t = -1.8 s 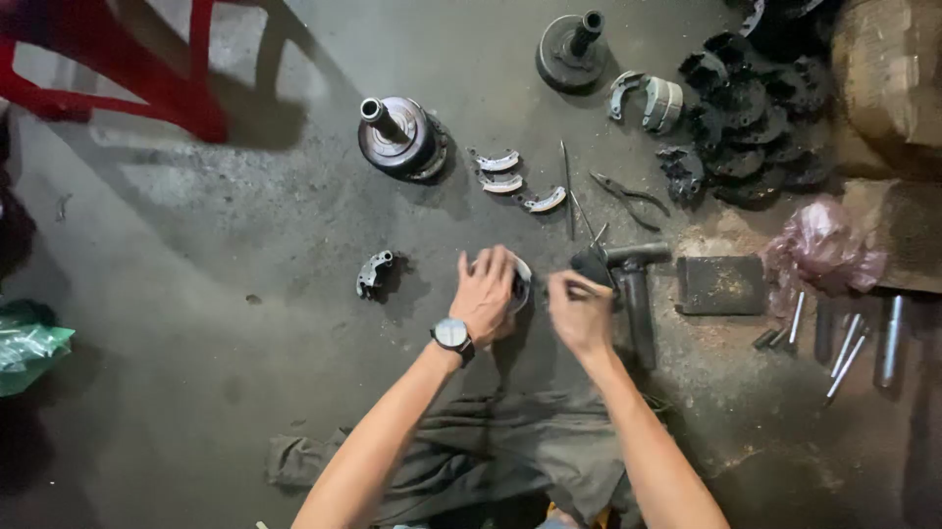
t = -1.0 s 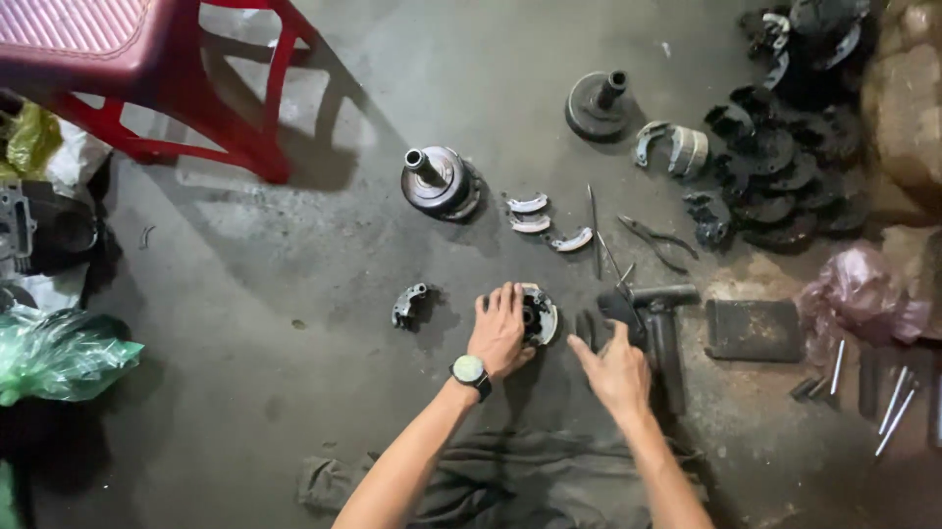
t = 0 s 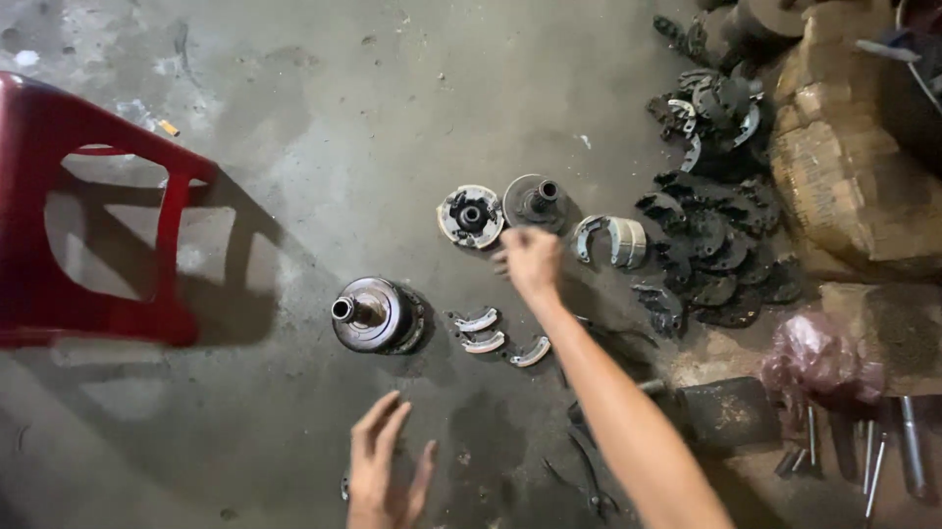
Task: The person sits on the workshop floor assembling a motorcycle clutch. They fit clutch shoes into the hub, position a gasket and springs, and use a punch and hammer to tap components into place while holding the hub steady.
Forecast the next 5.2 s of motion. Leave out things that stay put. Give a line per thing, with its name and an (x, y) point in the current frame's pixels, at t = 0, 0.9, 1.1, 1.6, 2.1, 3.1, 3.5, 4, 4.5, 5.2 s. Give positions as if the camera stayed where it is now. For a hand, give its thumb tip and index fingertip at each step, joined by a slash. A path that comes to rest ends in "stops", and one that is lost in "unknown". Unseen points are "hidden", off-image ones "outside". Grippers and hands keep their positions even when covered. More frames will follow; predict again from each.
dull grey clutch drum with geared shaft: (536, 203) (496, 208) (483, 200) stops
shiny brownish clutch drum with shaft: (369, 314) (375, 304) (373, 304) (297, 311) (375, 303) (358, 303) stops
clutch hub with dark worn shoes: (411, 326) (411, 326) (411, 326) (401, 354) (479, 418) (479, 418) (460, 420) (463, 419) (491, 426) (495, 430)
pry tool with thick black handle: (581, 416) (581, 416) (581, 416) (581, 416) (581, 416) (603, 404) (566, 384) (641, 455) (540, 438) (543, 428)
left hand: (428, 445)/(403, 402) (385, 307)/(330, 279) (364, 302)/(337, 307) (296, 315)/(270, 311) (382, 325)/(342, 291) (444, 443)/(435, 409) (450, 450)/(442, 422) (453, 458)/(459, 388) (504, 469)/(463, 405) (509, 464)/(468, 410)
right hand: (508, 233)/(501, 235) (507, 206)/(528, 185) (449, 263)/(457, 220) (415, 393)/(383, 320) (500, 453)/(501, 396) (593, 420)/(598, 409) (548, 397)/(569, 365) (642, 445)/(609, 424) (514, 434)/(506, 415) (509, 428)/(498, 409)

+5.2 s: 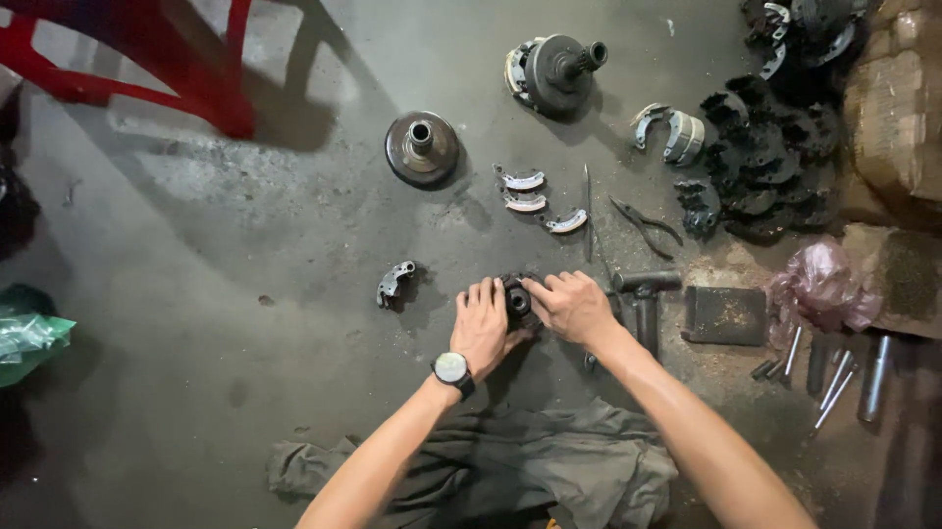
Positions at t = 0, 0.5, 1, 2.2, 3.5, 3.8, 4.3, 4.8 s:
pry tool with thick black handle: (567, 301) (559, 299) (552, 296) (562, 305) (594, 306) (571, 314) hidden hidden
left hand: (525, 333)/(498, 277) (514, 281)/(518, 276) (512, 279)/(517, 273) (513, 317)/(490, 279) (519, 314)/(545, 275) (529, 337)/(492, 287) (517, 316)/(501, 282) (523, 281)/(524, 273)
right hand: (533, 299)/(526, 281) (542, 301)/(534, 286) (539, 284)/(533, 286) (539, 300)/(538, 283) (577, 294)/(583, 287) (554, 311)/(553, 294) (546, 312)/(540, 290) (548, 292)/(540, 282)

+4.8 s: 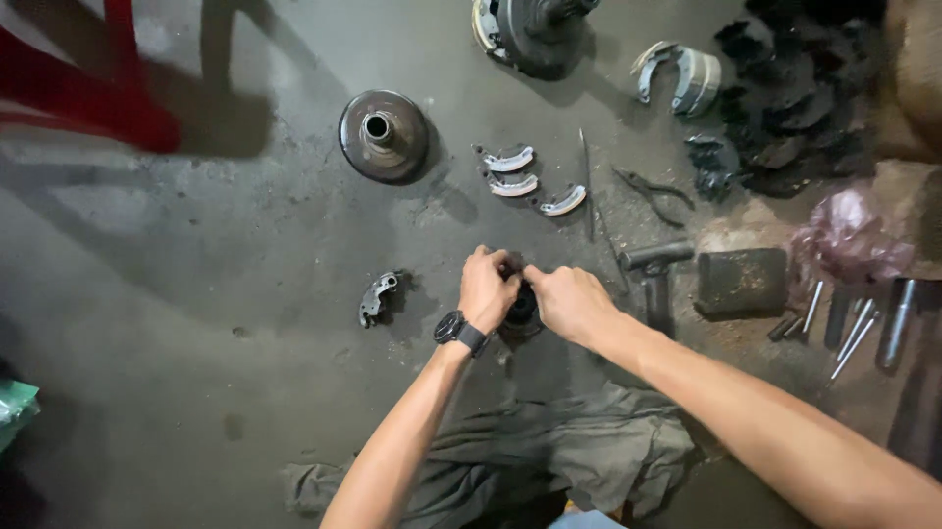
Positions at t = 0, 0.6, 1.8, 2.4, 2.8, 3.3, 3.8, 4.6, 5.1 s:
clutch hub with dark worn shoes: (520, 304) (518, 306) (510, 284) (504, 289) (503, 282) (494, 279) (508, 307) (511, 307) (505, 299)
dark-handled pliers: hidden hidden (628, 337) (534, 329) (528, 322) (520, 324) (568, 343) (542, 347) (535, 338)
pry tool with thick black handle: hidden (597, 325) (636, 355) stops
left hand: (514, 279)/(515, 269) (524, 327)/(507, 274) (503, 329)/(508, 249) (505, 327)/(494, 252) (517, 307)/(500, 258) (504, 283)/(498, 278) (493, 287)/(455, 255) (513, 343)/(497, 270) (504, 340)/(495, 262)
right hand: (543, 291)/(533, 279) (583, 315)/(588, 307) (617, 333)/(597, 328) (529, 342)/(535, 351) (516, 332)/(525, 327) (515, 329)/(520, 322) (554, 348)/(553, 352) (535, 355)/(548, 367) (526, 345)/(538, 354)

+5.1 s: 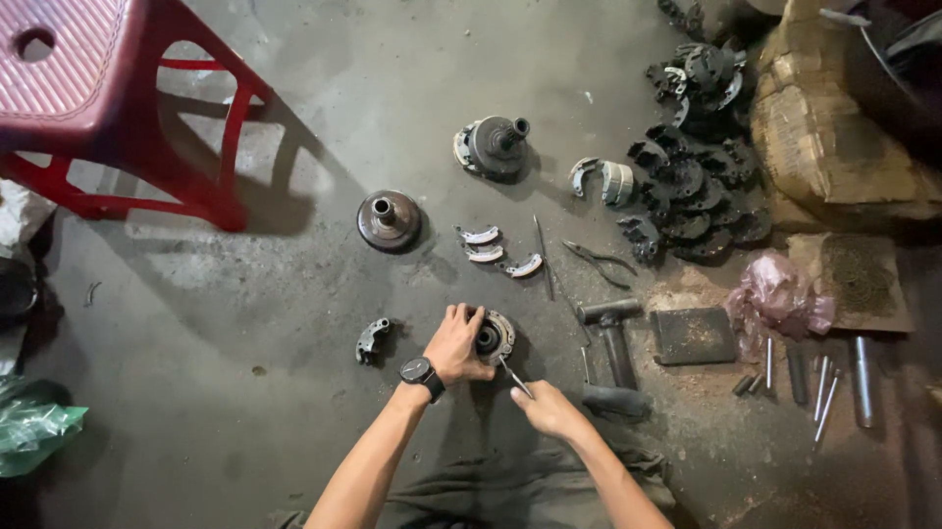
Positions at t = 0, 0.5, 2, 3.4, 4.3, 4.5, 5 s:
dark-handled pliers: (521, 385) (519, 377) (558, 340) (516, 361) (522, 372) (521, 371) (517, 364)
left hand: (486, 374)/(478, 306) (483, 374)/(480, 306) (510, 365)/(470, 306) (500, 331)/(496, 323) (507, 337)/(496, 334) (510, 336)/(497, 336) (494, 346)/(486, 299)
right hand: (514, 392)/(528, 404) (514, 386)/(522, 386) (551, 350)/(554, 346) (516, 375)/(525, 364) (522, 383)/(523, 372) (521, 382)/(521, 373) (514, 377)/(526, 382)

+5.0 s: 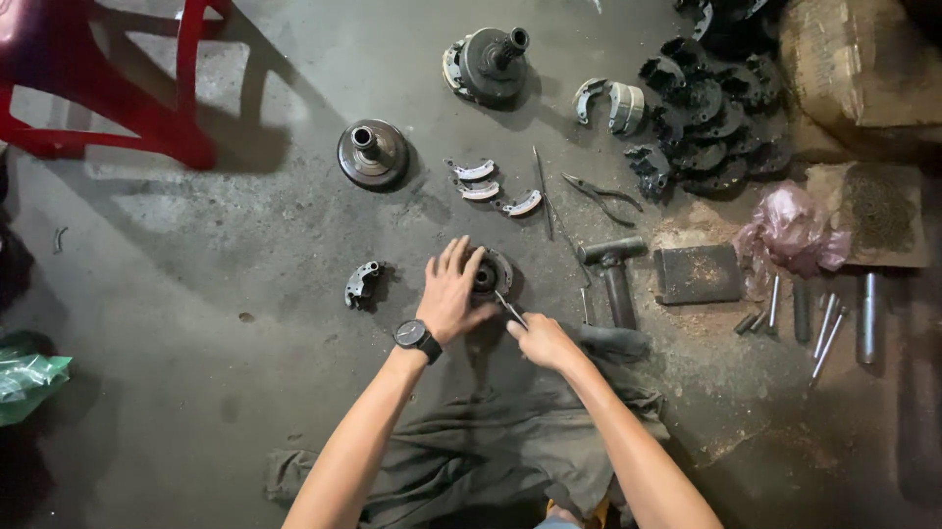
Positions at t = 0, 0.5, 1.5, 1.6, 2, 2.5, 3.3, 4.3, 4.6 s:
dark-handled pliers: (514, 313) (526, 341) (526, 341) (526, 341) (526, 341) (514, 336) (524, 338) (516, 322) (511, 325)
pry tool with thick black handle: (612, 341) (614, 337) (552, 302) (554, 298) (573, 273) (584, 321) stops
left hand: (489, 295)/(481, 246) (483, 314)/(486, 245) (490, 319)/(504, 295) (488, 320)/(504, 294) (495, 320)/(506, 295) (492, 314)/(484, 261) (488, 316)/(482, 246) (498, 288)/(491, 289) (451, 243)/(445, 242)
right hand: (511, 325)/(523, 330) (576, 336)/(577, 308) (521, 297)/(523, 290) (526, 302)/(525, 291) (537, 314)/(521, 295) (518, 346)/(523, 322) (518, 346)/(529, 359) (511, 332)/(513, 326) (507, 337)/(520, 344)

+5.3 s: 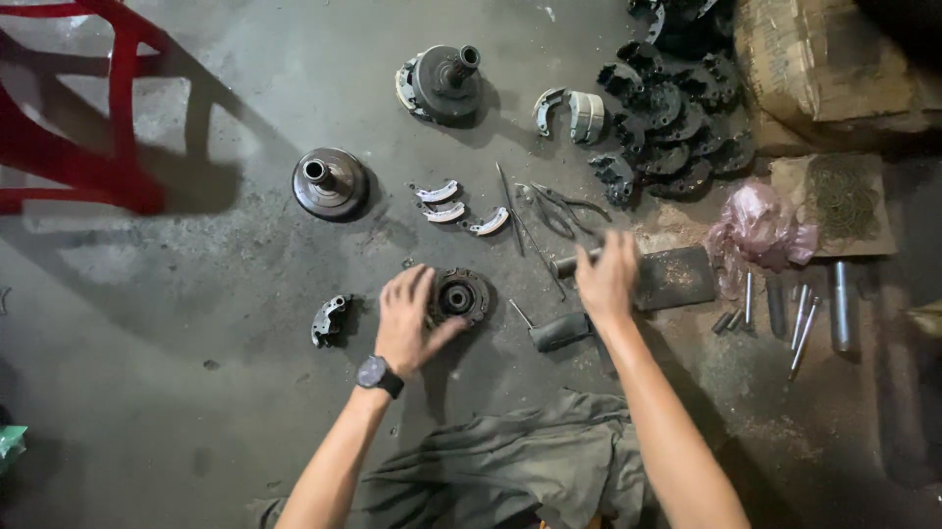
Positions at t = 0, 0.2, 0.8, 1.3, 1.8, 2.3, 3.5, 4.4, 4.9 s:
clutch hub with dark worn shoes: (458, 298) (463, 298) (467, 307) (463, 307) (459, 324) (459, 324) (452, 310) (465, 317) (471, 312)
hammer: (577, 266) (594, 279) (472, 329) (497, 313) (521, 335) (524, 324) (478, 343) (516, 315) (512, 338)
thin dark metal gasket ring: hidden hidden hidden hidden (483, 261) (494, 267) (405, 255) stops
left hand: (461, 323)/(429, 270) (482, 343)/(441, 274) (491, 341)/(445, 271) (476, 344)/(446, 276) (467, 263)/(455, 253) (479, 264)/(468, 250) (473, 336)/(434, 275) (485, 345)/(433, 291) (484, 349)/(456, 275)
right hand: (576, 250)/(598, 236) (587, 305)/(610, 287) (486, 343)/(486, 306) (503, 333)/(504, 299) (527, 360)/(529, 329) (533, 351)/(535, 318) (494, 357)/(502, 318) (516, 334)/(523, 294) (508, 354)/(517, 310)

